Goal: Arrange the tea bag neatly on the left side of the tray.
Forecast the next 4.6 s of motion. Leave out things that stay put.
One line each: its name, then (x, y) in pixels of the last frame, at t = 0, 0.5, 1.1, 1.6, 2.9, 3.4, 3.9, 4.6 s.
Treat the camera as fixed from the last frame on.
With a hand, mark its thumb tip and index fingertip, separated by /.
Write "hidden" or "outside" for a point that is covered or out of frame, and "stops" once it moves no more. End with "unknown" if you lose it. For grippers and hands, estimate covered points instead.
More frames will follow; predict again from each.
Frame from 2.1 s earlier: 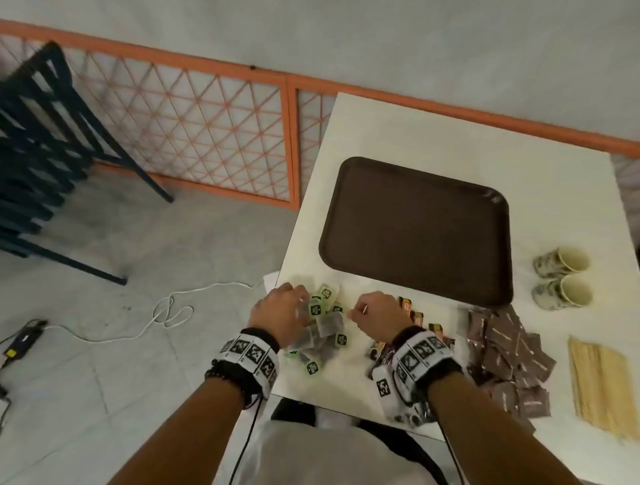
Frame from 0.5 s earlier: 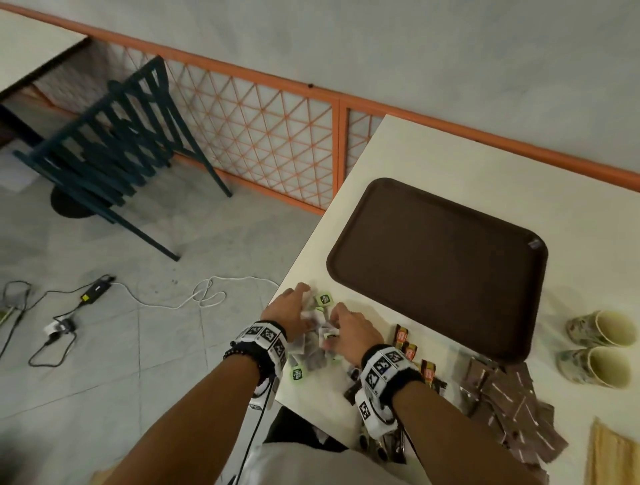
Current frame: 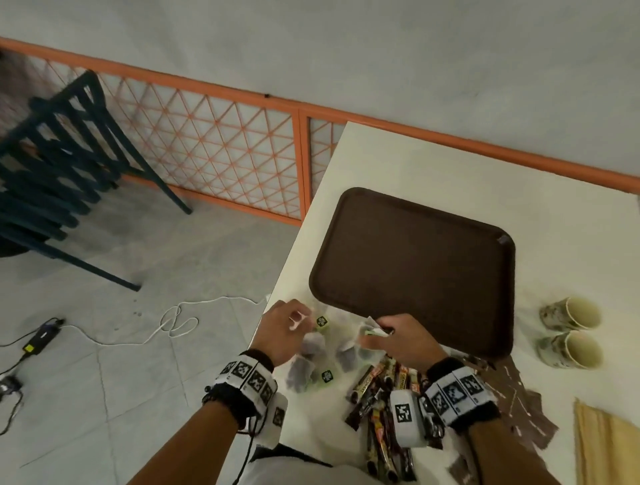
tea bag with green tag: hidden hidden hidden (311, 299) (343, 255) (356, 204) stops
left hand: (311, 319)/(311, 317) (333, 287)/(356, 316) (325, 278)/(344, 292) (317, 269)/(334, 274) (334, 254)/(337, 262) (300, 249)/(309, 247) (280, 212)/(312, 225) (320, 223)/(340, 228)
right hand: (359, 338)/(373, 345) (355, 312)/(353, 310) (313, 305)/(327, 288) (310, 296)/(320, 290) (348, 257)/(343, 261) (360, 207)/(359, 211) (356, 201)/(360, 204) (342, 236)/(348, 239)

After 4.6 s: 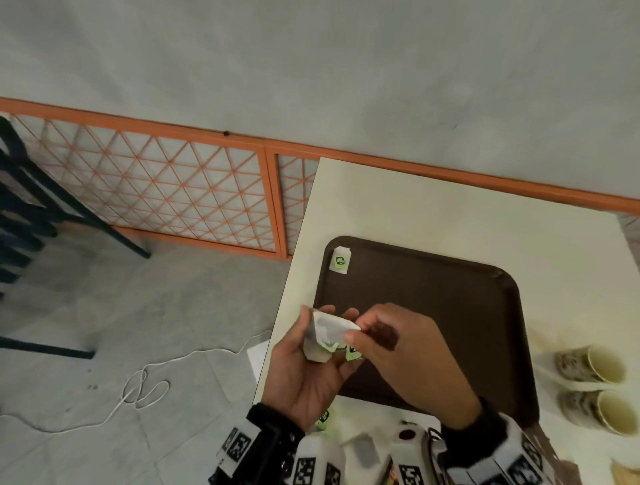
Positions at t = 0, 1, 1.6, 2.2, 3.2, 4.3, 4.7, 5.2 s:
tea bag with green tag: (337, 331) (425, 371) (391, 340) (361, 312) (356, 258) stops
tea bag with green tag: hidden (364, 339) (337, 347) (314, 318) (261, 318) (346, 323) (396, 357) (473, 343)
left hand: (312, 310)/(338, 314) (412, 350)/(407, 329) (387, 344)/(383, 338) (350, 312)/(347, 314) (277, 316)/(294, 318) (357, 332)/(383, 327) (375, 348)/(415, 358) (378, 360)/(410, 359)
right hand: (346, 336)/(354, 338) (435, 370)/(443, 344) (413, 336)/(414, 327) (365, 312)/(357, 313) (344, 271)/(363, 263) (353, 319)/(354, 307) (404, 340)/(402, 338) (509, 352)/(490, 309)

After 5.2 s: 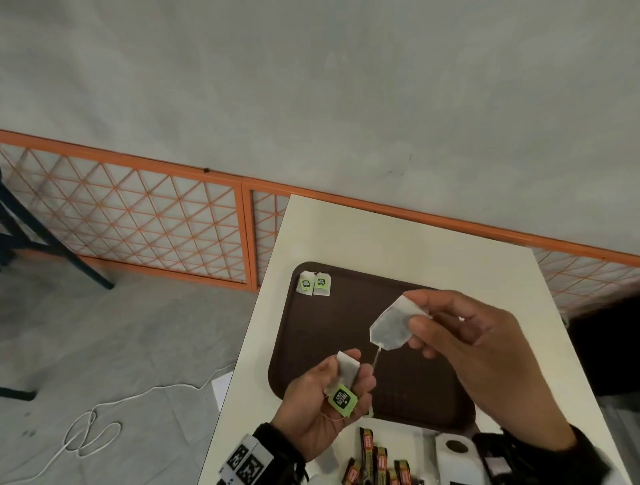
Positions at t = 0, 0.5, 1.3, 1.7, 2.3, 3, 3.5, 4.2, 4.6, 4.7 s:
tea bag with green tag: (395, 323) (421, 300) (357, 378) (318, 375) (327, 367) (303, 299) stops
tea bag with green tag: (346, 374) (334, 390) hidden hidden hidden hidden hidden (254, 374) (311, 412) (318, 402)
left hand: (335, 360)/(362, 359) (337, 358)/(353, 371) (385, 375)/(390, 381) (334, 374)/(336, 388) (324, 363)/(332, 384) (260, 356)/(267, 362) (242, 358)/(247, 366) (246, 388)/(269, 351) (303, 419)/(317, 381) (313, 411)/(318, 381)
right hand: (417, 326)/(406, 298) (433, 312)/(439, 294) (334, 386)/(325, 367) (366, 377)/(346, 376) (339, 367)/(342, 357) (305, 302)/(306, 305) (304, 298)/(311, 306) (286, 335)/(288, 339) (303, 423)/(301, 399) (312, 410)/(317, 397)

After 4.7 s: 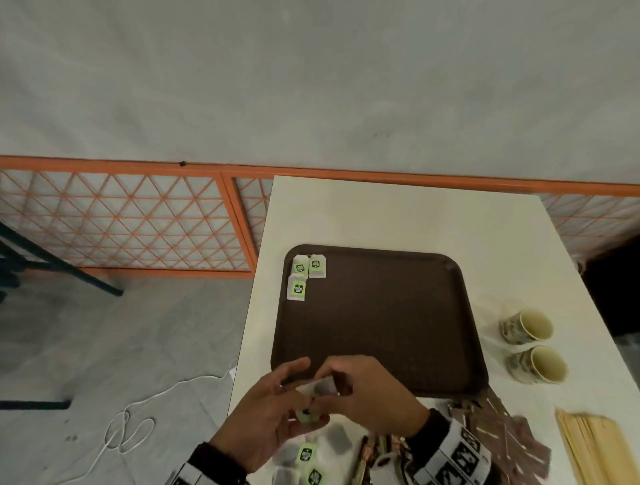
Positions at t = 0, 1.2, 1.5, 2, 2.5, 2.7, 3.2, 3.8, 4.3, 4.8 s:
tea bag with green tag: (316, 394) (314, 289) stops
tea bag with green tag: hidden hidden hidden hidden hidden hidden hidden hidden (287, 399) (280, 378)
left hand: (312, 403)/(316, 371) (249, 375)/(250, 376) (267, 398)/(257, 406) (290, 440)/(287, 424) (284, 447)/(282, 434) (272, 422)/(291, 427) (231, 456)/(233, 437) (248, 426)/(260, 423) (271, 402)/(273, 399) (264, 366)/(268, 378)
right hand: (310, 403)/(315, 388) (314, 289)/(324, 292) (311, 341)/(319, 347) (331, 449)/(327, 431) (320, 437)/(331, 448) (288, 438)/(289, 450) (272, 453)/(275, 409) (304, 415)/(295, 404) (299, 393)/(292, 390) (296, 375)/(292, 376)

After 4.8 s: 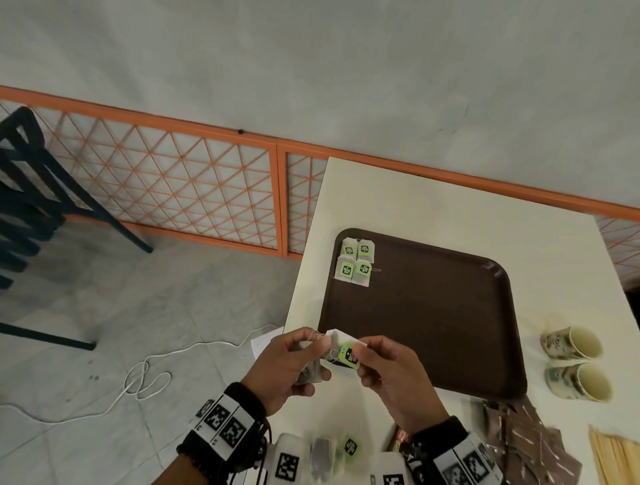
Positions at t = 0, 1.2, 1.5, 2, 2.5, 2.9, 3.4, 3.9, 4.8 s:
tea bag with green tag: (342, 349) (413, 408) (515, 437) (462, 384) (373, 453) (355, 473) (362, 435) (351, 404) (343, 369)
left hand: (330, 335)/(330, 347) (375, 344)/(424, 382) (394, 364)/(420, 413) (405, 379)/(413, 384) (375, 439)/(379, 450) (365, 462)/(381, 449) (361, 416)/(364, 424) (347, 377)/(356, 382) (341, 364)/(348, 363)
right hand: (357, 348)/(352, 350) (426, 410)/(433, 423) (521, 435)/(536, 435) (458, 388)/(469, 398) (405, 408)/(387, 363) (369, 411)/(349, 426) (396, 391)/(386, 380) (372, 384)/(363, 380) (347, 373)/(353, 386)

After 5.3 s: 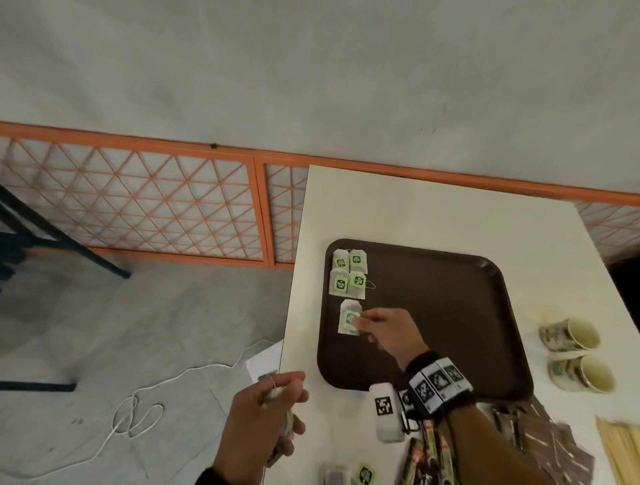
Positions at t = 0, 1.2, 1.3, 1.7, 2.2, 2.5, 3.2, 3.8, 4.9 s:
tea bag with green tag: (350, 317) (337, 312) stops
tea bag with green tag: hidden (340, 425) (364, 438) outside (448, 452) (443, 458) outside outside outside
tea bag with green tag: hidden hidden hidden hidden outside outside (402, 472) outside (321, 467)
left hand: (303, 379)/(307, 379) (348, 398)/(362, 377) (362, 402)/(378, 385) (381, 413)/(432, 446) (439, 462)/(443, 452) (446, 459)/(433, 452) (432, 415)/(435, 415) outside (367, 474)/(357, 462)
right hand: (354, 321)/(355, 322) (348, 426)/(351, 416) (354, 457)/(348, 420) outside (458, 469)/(435, 443) (458, 446)/(439, 439) outside outside/(387, 464) (462, 448)/(452, 459)

